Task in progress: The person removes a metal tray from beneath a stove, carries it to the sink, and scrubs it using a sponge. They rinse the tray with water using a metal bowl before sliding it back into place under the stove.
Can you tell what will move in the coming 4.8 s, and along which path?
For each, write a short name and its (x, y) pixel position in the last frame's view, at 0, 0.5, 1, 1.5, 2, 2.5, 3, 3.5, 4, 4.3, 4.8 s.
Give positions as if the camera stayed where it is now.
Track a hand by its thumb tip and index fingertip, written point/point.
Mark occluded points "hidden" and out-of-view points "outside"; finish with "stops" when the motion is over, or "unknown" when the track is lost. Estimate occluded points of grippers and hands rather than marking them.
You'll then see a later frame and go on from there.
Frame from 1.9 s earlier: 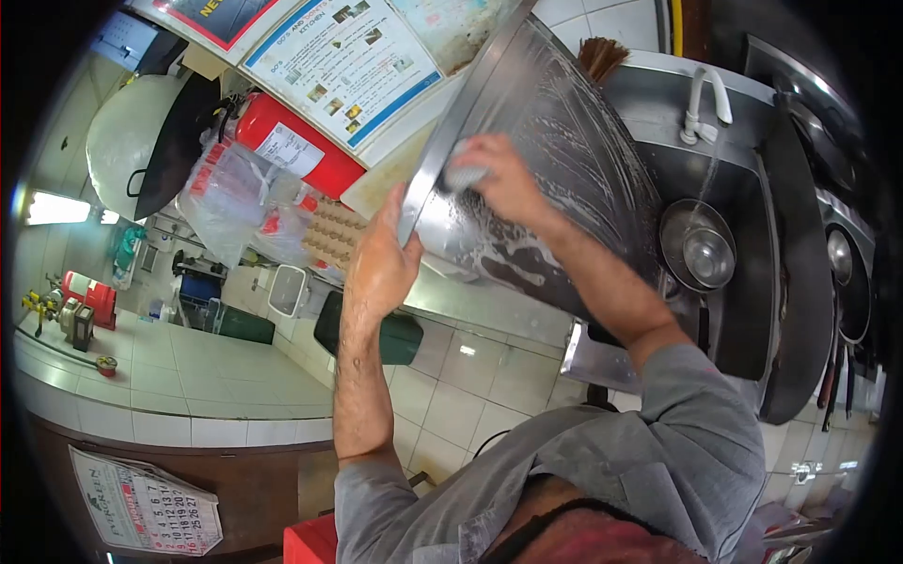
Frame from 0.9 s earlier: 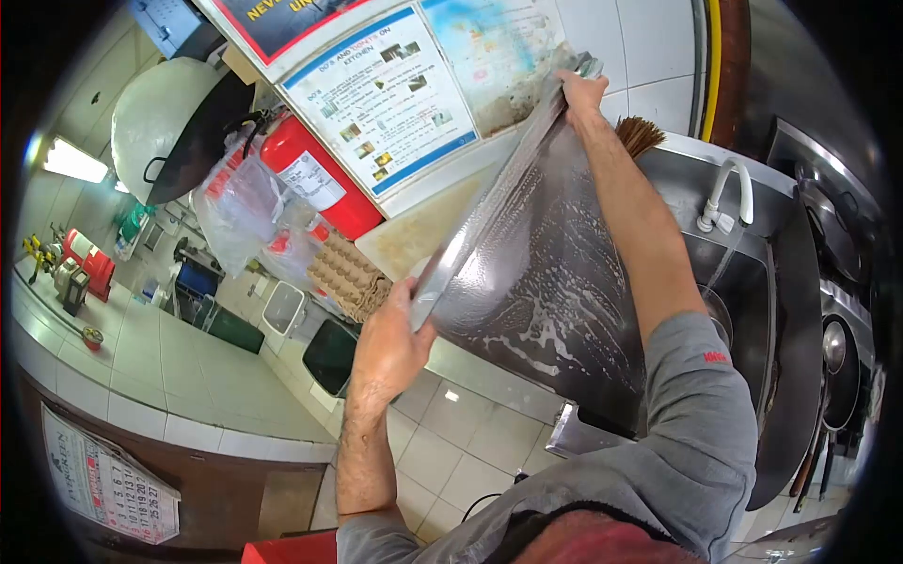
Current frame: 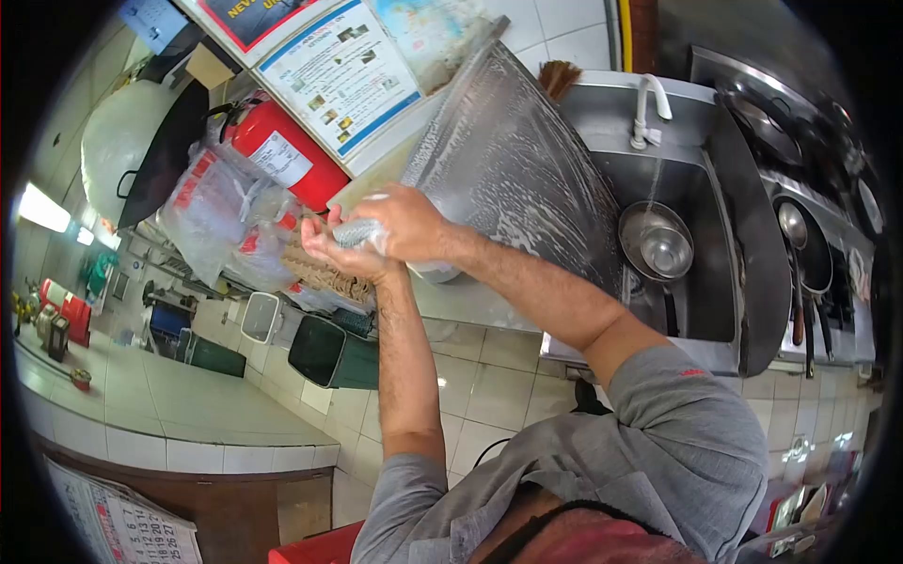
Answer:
large stainless steel tray: (515, 183) (536, 158) (544, 146) (525, 145) (525, 175) (545, 167) (536, 166) (528, 157) (521, 157) (514, 171) (504, 185)
grey-green scouring sponge: (358, 233) (590, 225) (605, 199) (498, 51) (516, 267) (452, 149) (534, 120) (605, 262) (454, 176) (497, 60) (432, 99)
left hand: (309, 238)/(310, 217) (434, 195)/(410, 180) (428, 198)/(412, 185) (425, 199)/(407, 184) (438, 179)/(407, 188) (434, 182)/(403, 185) (441, 181)/(410, 184) (434, 183)/(405, 185) (429, 198)/(402, 196) (425, 197)/(399, 195) (361, 177)/(329, 168)
right hand: (366, 243)/(356, 221) (582, 231)/(589, 218) (602, 203)/(604, 197) (497, 52)/(498, 48) (525, 269)/(508, 268) (453, 160)/(454, 144) (533, 137)/(535, 130) (602, 263)/(603, 258) (465, 182)/(450, 173) (504, 62)/(500, 49) (438, 108)/(424, 101)

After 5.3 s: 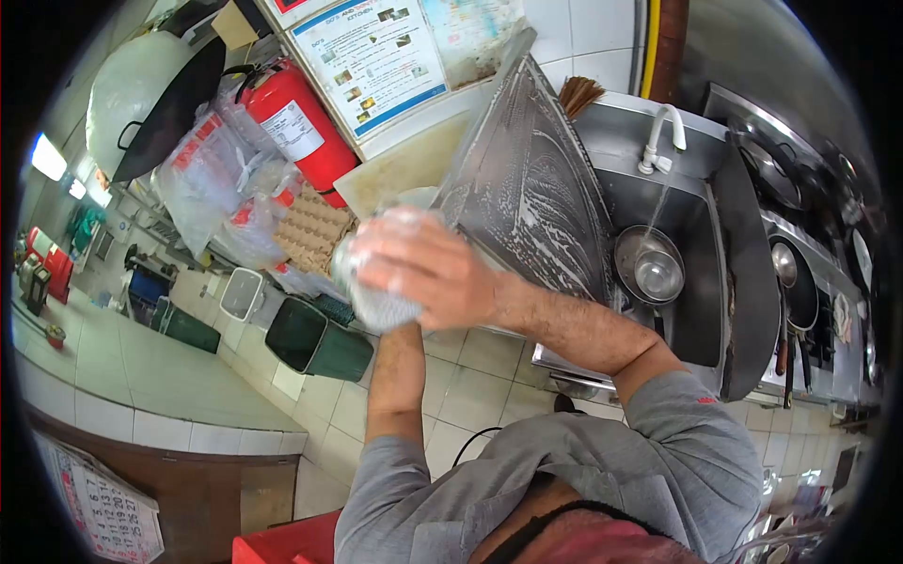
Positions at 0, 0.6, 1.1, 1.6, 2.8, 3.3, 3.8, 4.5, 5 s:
large stainless steel tray: (529, 183) (529, 183) (529, 183) (529, 183) (553, 174) (534, 190) (534, 206) (554, 192) (557, 186)
grey-green scouring sponge: (375, 279) (423, 259) (415, 213) (461, 297) (607, 211) (508, 96) (571, 318) (575, 235) (514, 109)
left hand: (410, 226)/(400, 215) (430, 298)/(405, 267) (441, 281)/(399, 257) (379, 242)/(366, 222) (452, 213)/(426, 169) (461, 199)/(428, 173) (462, 189)/(427, 175) (463, 202)/(425, 181) (465, 202)/(429, 194)
right hand: (390, 282)/(366, 269) (419, 247)/(417, 238) (423, 201)/(425, 200) (472, 289)/(462, 280) (605, 216)/(607, 209) (504, 84)/(502, 83) (578, 319)/(573, 319) (573, 249)/(573, 240) (521, 122)/(516, 104)

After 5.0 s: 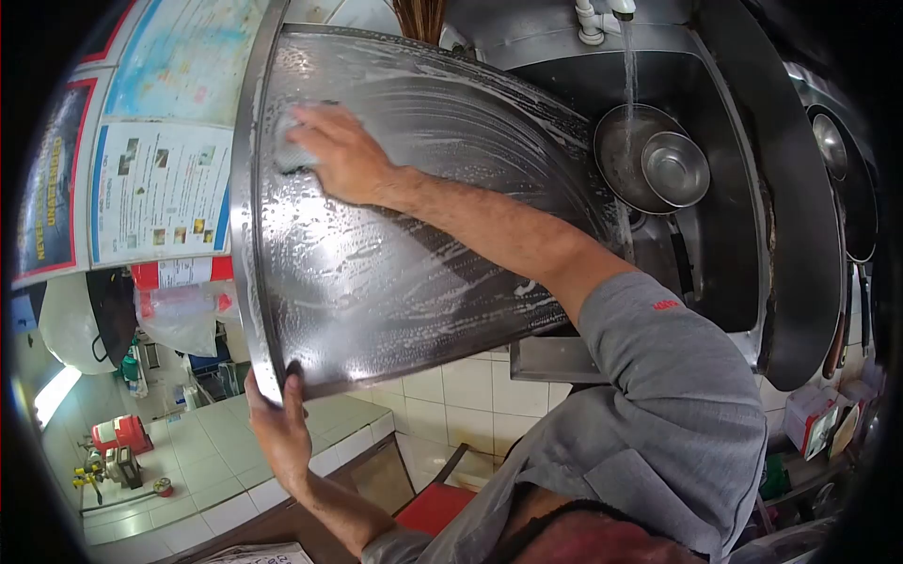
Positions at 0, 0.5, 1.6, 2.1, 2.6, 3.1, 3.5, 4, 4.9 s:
large stainless steel tray: (416, 211) (403, 184) (433, 200) (432, 232) (404, 268) (432, 208) (423, 200) (429, 186) (408, 186)
grey-green scouring sponge: (296, 141) (544, 103) (581, 135) (600, 280) (523, 305) (473, 230) (479, 123) (583, 142) (564, 109)
left hand: (294, 374)/(271, 365) (283, 384)/(270, 380) (259, 390)/(226, 374) (258, 371)/(232, 354) (263, 361)/(247, 346) (269, 359)/(250, 343) (276, 382)/(254, 366) (260, 378)/(235, 363) (260, 386)/(226, 362)
right hand: (324, 141)/(291, 137) (548, 112)/(539, 100) (569, 150)/(573, 152) (604, 290)/(605, 282) (529, 321)/(526, 313) (487, 242)/(478, 229) (483, 142)/(489, 120) (569, 152)/(574, 143) (556, 111)/(562, 110)

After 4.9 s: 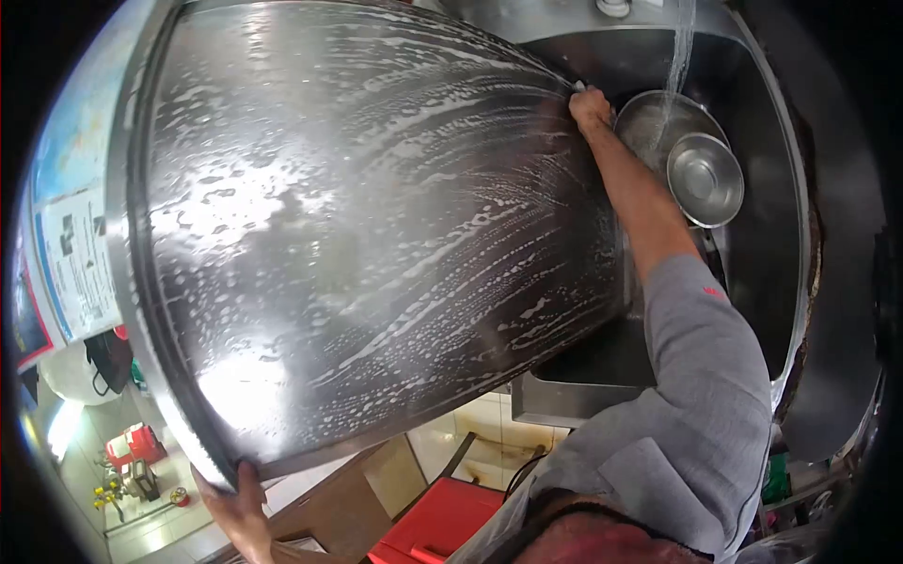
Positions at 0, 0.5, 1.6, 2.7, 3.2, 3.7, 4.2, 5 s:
large stainless steel tray: (374, 226) (266, 449) (348, 233) (294, 519) (294, 519) (341, 320) (618, 307) (741, 349)
grey-green scouring sponge: (580, 90) (178, 120) (153, 10) (187, 497) (177, 477) (344, 314) (360, 268) hidden
left hand: (241, 465)/(204, 441) (232, 441)/(198, 422) (217, 455)/(181, 446) (189, 497)/(165, 473) (182, 485)/(155, 461) (335, 310)/(337, 288) (372, 287)/(383, 265) unknown
right hand: (571, 93)/(577, 91) (188, 137)/(182, 111) unknown

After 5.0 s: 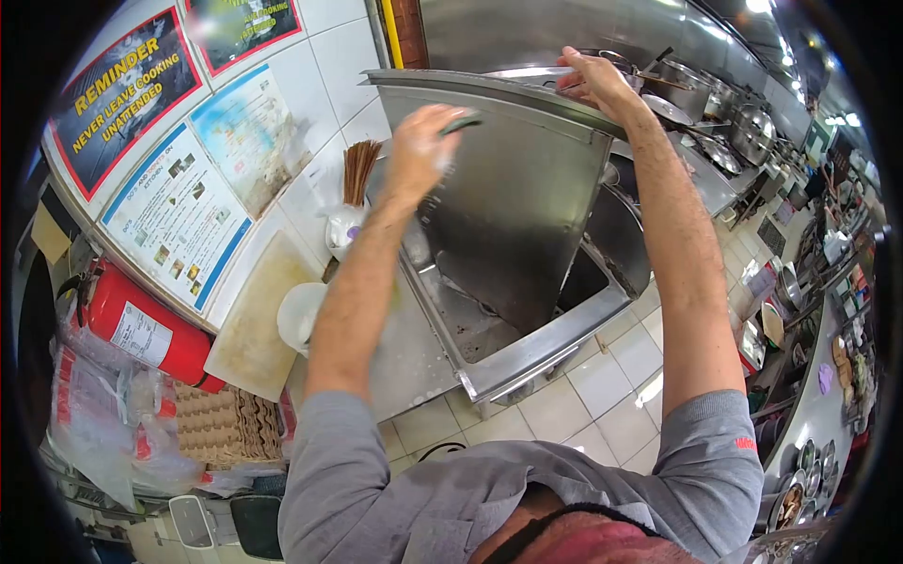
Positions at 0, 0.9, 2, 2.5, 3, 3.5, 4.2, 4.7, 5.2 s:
large stainless steel tray: (505, 197) (483, 177) (512, 178) (504, 173) (526, 177) (535, 181) (563, 195) (556, 201) (535, 194)
grey-green scouring sponge: (451, 134) (372, 91) (408, 114) (408, 117) (549, 230) (500, 248) (423, 234) (452, 277) (451, 256)
left hand: (454, 136)/(461, 113) (375, 93)/(381, 85) (411, 100)/(396, 102) (407, 109)/(415, 109) (558, 208)/(530, 202) (486, 229)/(480, 228) (422, 230)/(423, 231) (452, 268)/(461, 262) (447, 245)/(454, 240)
right hand: (565, 50)/(556, 64) (543, 69)/(541, 73) (542, 97)/(547, 91) (553, 105)/(558, 88) (616, 125)/(614, 102) (637, 140)/(631, 115) (691, 175)/(708, 146) (697, 178)/(712, 153) (643, 134)/(650, 111)

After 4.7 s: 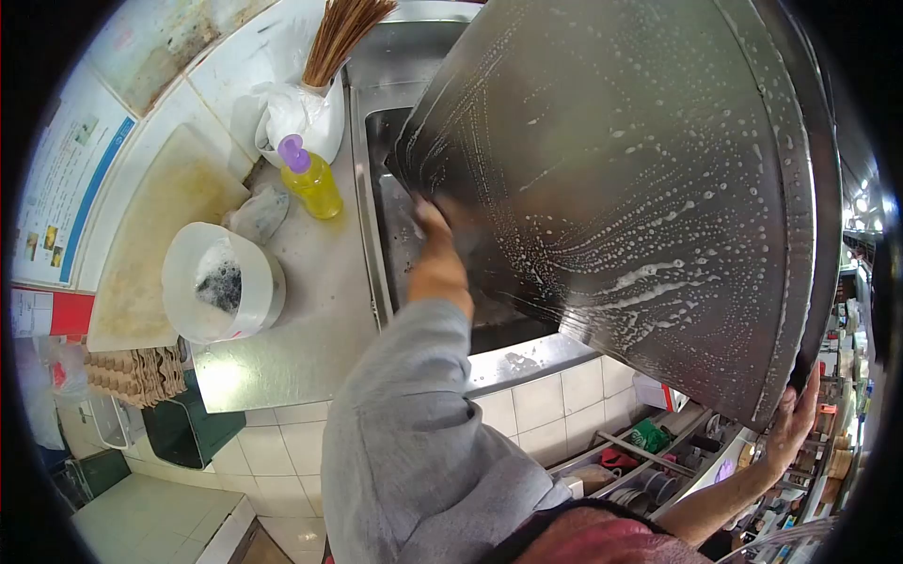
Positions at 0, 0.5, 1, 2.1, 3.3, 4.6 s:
large stainless steel tray: (607, 197) (600, 190) (614, 178) (628, 158) (669, 189) (731, 264)
grey-green scouring sponge: (423, 210) (433, 188) (458, 211) (529, 214) (779, 285) (611, 239)
left hand: (427, 200)/(442, 193) (434, 174)/(445, 167) (454, 194)/(470, 189) (550, 202)/(519, 176) (780, 363)/(793, 356) (634, 244)/(626, 208)
right hand: (789, 392)/(814, 359) (799, 305)/(818, 271) (799, 306)/(817, 269) (802, 311)/(821, 266) (843, 324)/(820, 264) (820, 366)/(819, 325)

